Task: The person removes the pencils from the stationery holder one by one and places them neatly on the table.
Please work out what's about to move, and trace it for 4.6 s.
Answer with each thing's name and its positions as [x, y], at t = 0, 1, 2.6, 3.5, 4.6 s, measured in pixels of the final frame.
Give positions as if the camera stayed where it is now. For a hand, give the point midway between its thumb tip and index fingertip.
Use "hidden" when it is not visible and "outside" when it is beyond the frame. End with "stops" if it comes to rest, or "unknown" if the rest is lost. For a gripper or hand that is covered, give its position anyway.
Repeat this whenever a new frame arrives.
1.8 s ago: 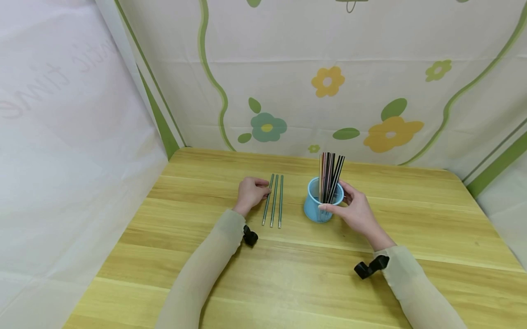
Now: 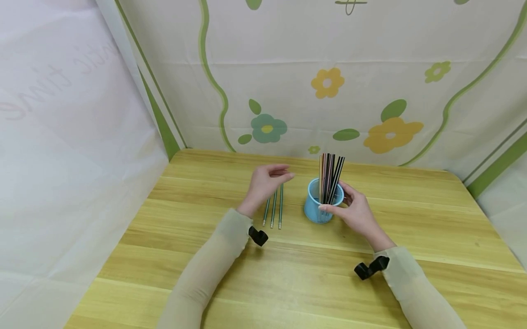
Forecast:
yellow pencil: [320, 180] [320, 180] [320, 180] [319, 181] [311, 168]
left hand: [292, 171] [314, 172] [323, 176] [320, 175] [311, 157]

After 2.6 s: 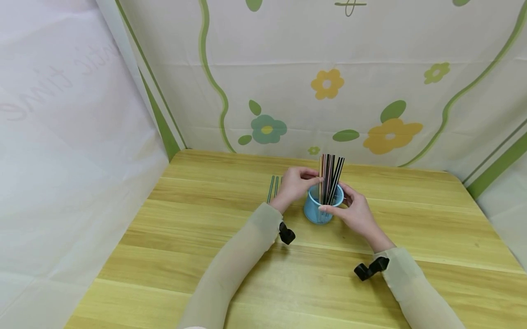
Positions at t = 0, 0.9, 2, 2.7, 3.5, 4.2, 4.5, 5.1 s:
yellow pencil: [320, 181] [318, 181] [310, 169] [290, 153] [267, 164] [262, 180] [259, 188] [259, 194]
left hand: [323, 177] [320, 176] [310, 157] [289, 142] [268, 149] [263, 165] [262, 173] [262, 180]

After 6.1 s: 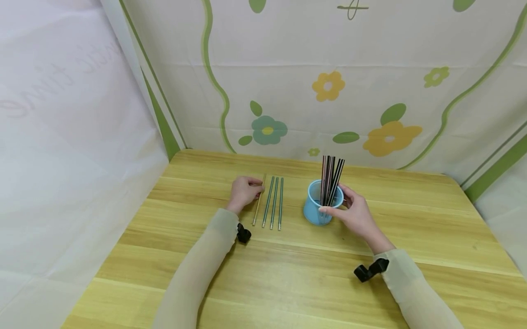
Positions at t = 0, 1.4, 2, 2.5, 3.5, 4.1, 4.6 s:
left hand: [263, 186] [264, 188] [265, 181] [275, 166] [313, 172] [323, 173] [325, 176]

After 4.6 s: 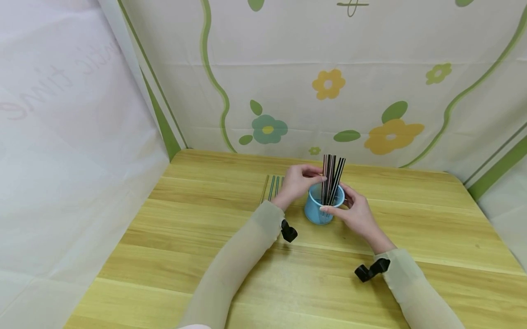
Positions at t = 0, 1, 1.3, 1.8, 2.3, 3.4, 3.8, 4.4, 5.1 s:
red striped pencil: [324, 181] [321, 177] [318, 175] [314, 169] [307, 158] [277, 160] [267, 169] [252, 183] [252, 195]
left hand: [326, 175] [323, 168] [321, 165] [315, 158] [307, 147] [278, 148] [268, 156] [254, 169] [255, 182]

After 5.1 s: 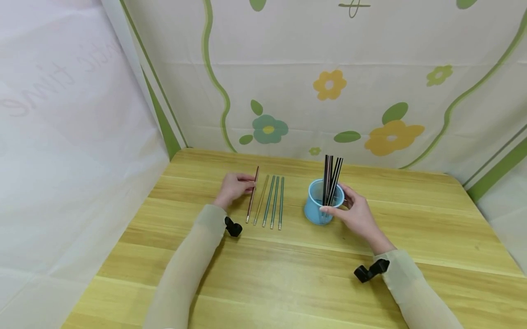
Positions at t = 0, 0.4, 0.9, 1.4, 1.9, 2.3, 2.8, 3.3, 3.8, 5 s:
left hand: [255, 182] [257, 186] [258, 188] [257, 187] [256, 185] [257, 177] [271, 167] [294, 167] [314, 172] [328, 179]

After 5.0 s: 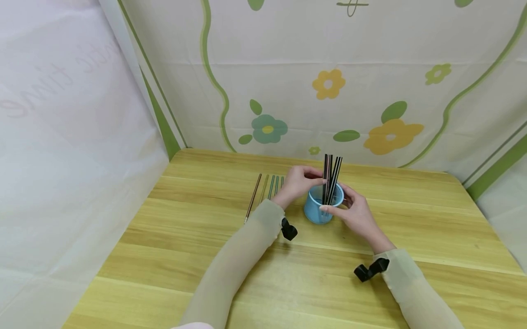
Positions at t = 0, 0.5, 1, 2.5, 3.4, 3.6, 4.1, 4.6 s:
black pencil: [324, 181] [324, 179] [321, 176] [297, 152] [275, 157] [269, 161] [258, 170] [248, 181]
left hand: [327, 178] [326, 175] [323, 171] [296, 143] [275, 148] [270, 151] [258, 160] [249, 169]

